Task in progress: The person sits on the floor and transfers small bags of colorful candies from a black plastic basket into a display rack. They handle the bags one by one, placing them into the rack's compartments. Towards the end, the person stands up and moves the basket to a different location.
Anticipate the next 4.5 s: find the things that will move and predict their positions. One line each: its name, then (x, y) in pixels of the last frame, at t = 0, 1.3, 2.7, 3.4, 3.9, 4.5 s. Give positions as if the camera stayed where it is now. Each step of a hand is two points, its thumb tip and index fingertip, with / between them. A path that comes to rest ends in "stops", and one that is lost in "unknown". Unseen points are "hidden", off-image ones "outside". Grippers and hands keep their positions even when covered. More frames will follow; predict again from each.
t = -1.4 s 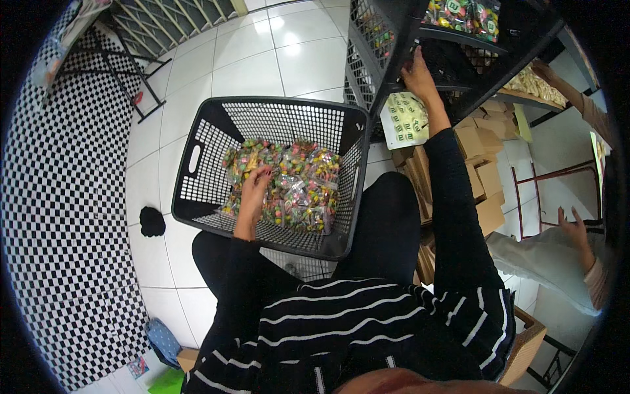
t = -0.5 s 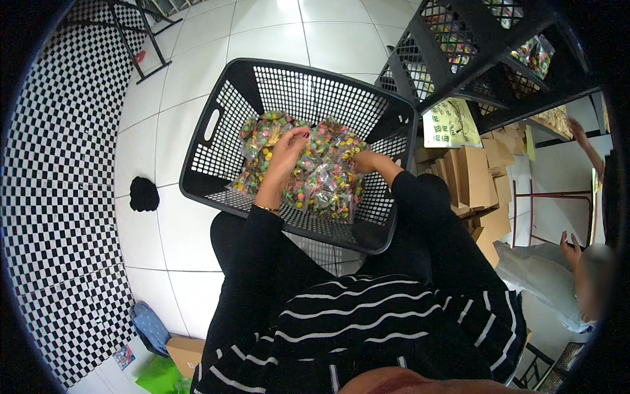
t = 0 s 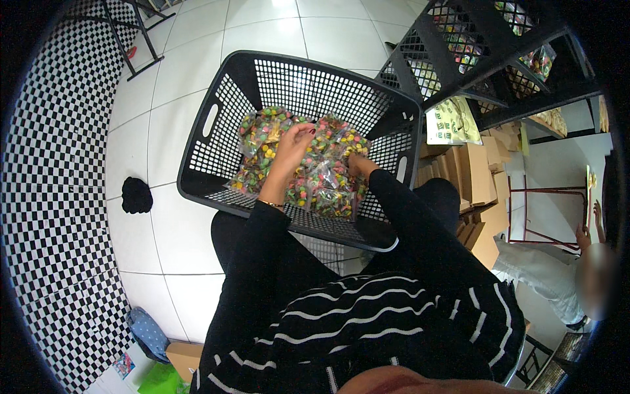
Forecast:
bunch of colorful candy bags: hidden (300, 133) (292, 126) (279, 127) (288, 133) (283, 125)
left hand: (310, 134)/(311, 129) (304, 127)/(303, 121) (269, 107)/(296, 107) (285, 117)/(277, 111) (285, 124)/(280, 120) (274, 122)/(270, 122)
right hand: (347, 173)/(350, 168) (353, 149)/(351, 143) (336, 164)/(328, 150) (335, 122)/(342, 114) (313, 123)/(314, 119) (304, 123)/(306, 115)

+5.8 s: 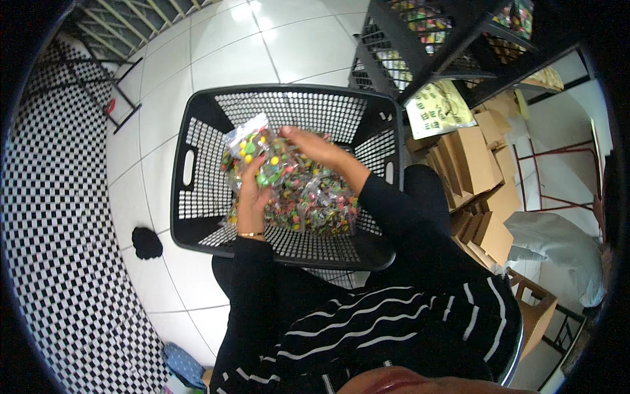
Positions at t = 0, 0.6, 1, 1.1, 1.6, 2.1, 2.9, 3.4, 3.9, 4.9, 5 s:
bunch of colorful candy bags: (258, 155) (259, 152) (266, 149) (266, 151) (271, 155) (274, 149) (267, 148) (283, 159) (257, 148) stops
left hand: (265, 155)/(270, 146) (262, 152)/(266, 143) (266, 155)/(269, 142) (266, 157)/(273, 145) (271, 158)/(278, 147) (268, 153)/(276, 143) (252, 162)/(264, 147) (250, 174)/(265, 148) (231, 167)/(251, 143) (248, 155)/(254, 142) (247, 155)/(253, 142)
right hand: (288, 129)/(284, 132) (322, 195)/(327, 190) (301, 150)/(301, 148) (300, 144)/(301, 145) (303, 129)/(296, 138) (310, 180)/(309, 160) (309, 151)/(305, 151) (306, 148)/(296, 142) (301, 132)/(292, 141) (296, 128)/(291, 118) (295, 128)/(291, 117)

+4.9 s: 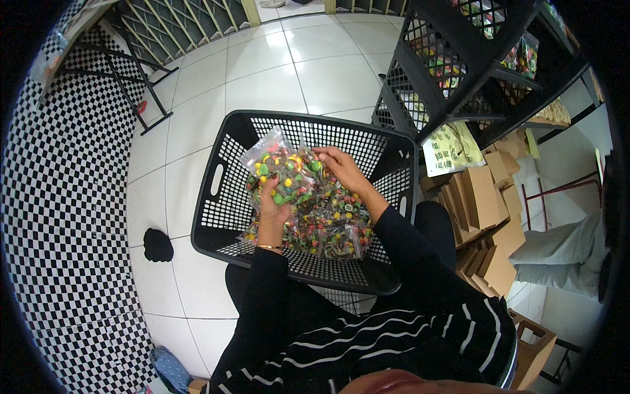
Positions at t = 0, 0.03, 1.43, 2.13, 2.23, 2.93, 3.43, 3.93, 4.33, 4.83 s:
bunch of colorful candy bags: (282, 169) (282, 170) (293, 177) (378, 189) (384, 190) (442, 184) (488, 140) (464, 171) (449, 171) (459, 154)
left hand: (275, 176)/(281, 166) (274, 177)/(280, 166) (285, 190)/(291, 173) (373, 212)/(368, 187) (384, 214)/(374, 187) (454, 208)/(446, 180) (503, 171)/(492, 142) (467, 194)/(457, 168) (456, 196)/(446, 172) (465, 177)/(454, 149)
right hand: (321, 158)/(317, 148) (320, 157)/(317, 148) (323, 173)/(318, 169) (403, 210)/(391, 179) (405, 226)/(398, 182) (463, 179)/(452, 164) (509, 123)/(495, 114) (478, 65)/(475, 60) (450, 57)/(444, 55) (487, 101)/(472, 89)

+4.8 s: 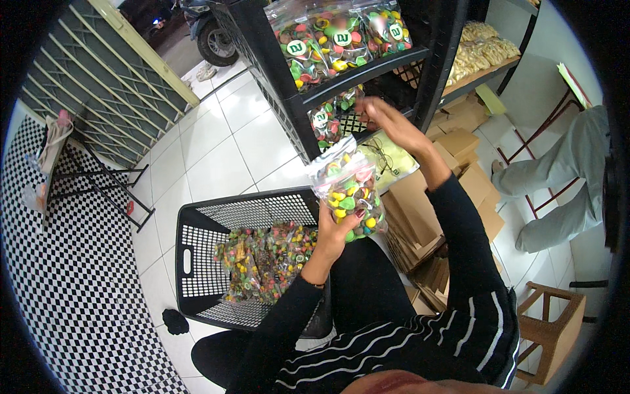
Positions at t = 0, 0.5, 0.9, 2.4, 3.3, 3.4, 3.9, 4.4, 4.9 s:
bunch of colorful candy bags: (348, 192) (375, 157) (370, 98) (390, 88) (348, 108) (348, 106) (348, 103) (339, 107) (338, 110)
left hand: (360, 214)/(345, 187) (380, 178)/(357, 156) (349, 231)/(335, 207) (339, 251)/(326, 222) stops
right hand: (370, 112)/(361, 104) (388, 187)/(384, 139) (366, 107)/(374, 76) (380, 101)/(398, 90) (341, 129)/(356, 104) (338, 140)/(349, 111) (338, 124)/(341, 106) (338, 100)/(351, 94) (360, 69)/(357, 65)

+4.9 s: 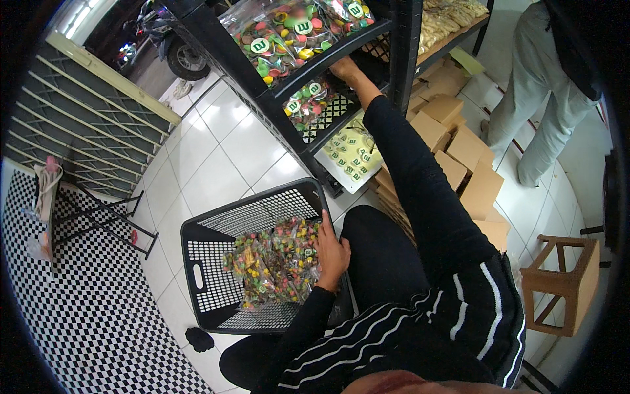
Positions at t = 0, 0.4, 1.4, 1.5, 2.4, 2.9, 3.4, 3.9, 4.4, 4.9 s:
bunch of colorful candy bags: hidden hidden hidden hidden hidden (291, 255) (278, 254) (259, 254) stops
left hand: (342, 240)/(322, 213) (340, 241)/(320, 215) (341, 239)/(322, 212) (342, 239)/(322, 213) (285, 226)/(285, 222) (276, 249)/(278, 248) (269, 249)/(271, 248) (257, 250)/(254, 252) (255, 259)/(256, 255) (244, 257)/(251, 249)
right hand: (322, 57)/(319, 54) (308, 65)/(305, 58) (309, 119)/(313, 103) (306, 125)/(315, 106) (305, 222)/(302, 213) (313, 251)/(310, 248) (268, 240)/(278, 242) (327, 262)/(326, 258) (273, 217)/(271, 219) (270, 233)/(262, 237)

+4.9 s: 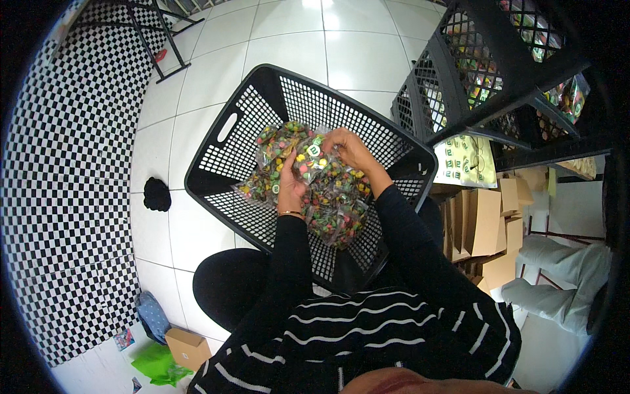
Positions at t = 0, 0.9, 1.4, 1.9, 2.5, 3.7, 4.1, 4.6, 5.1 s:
bunch of colorful candy bags: (311, 159) (353, 130) (524, 142) (491, 101) (492, 99) (484, 97) (485, 103) (493, 107) hidden
left hand: (290, 150)/(300, 146) (349, 160)/(346, 137) (390, 166)/(397, 147) (413, 189)/(425, 172) (465, 163)/(483, 133) (461, 168)/(482, 135) (462, 163)/(481, 135) (402, 207)/(417, 187) (289, 138)/(293, 131)
right hand: (338, 149)/(330, 147) (357, 149)/(362, 129) (526, 147)/(528, 134) (499, 103)/(505, 96) (510, 106)/(510, 95) (492, 104)/(499, 102) (485, 105)/(486, 103) (486, 112)/(495, 100) (385, 135)/(389, 126)

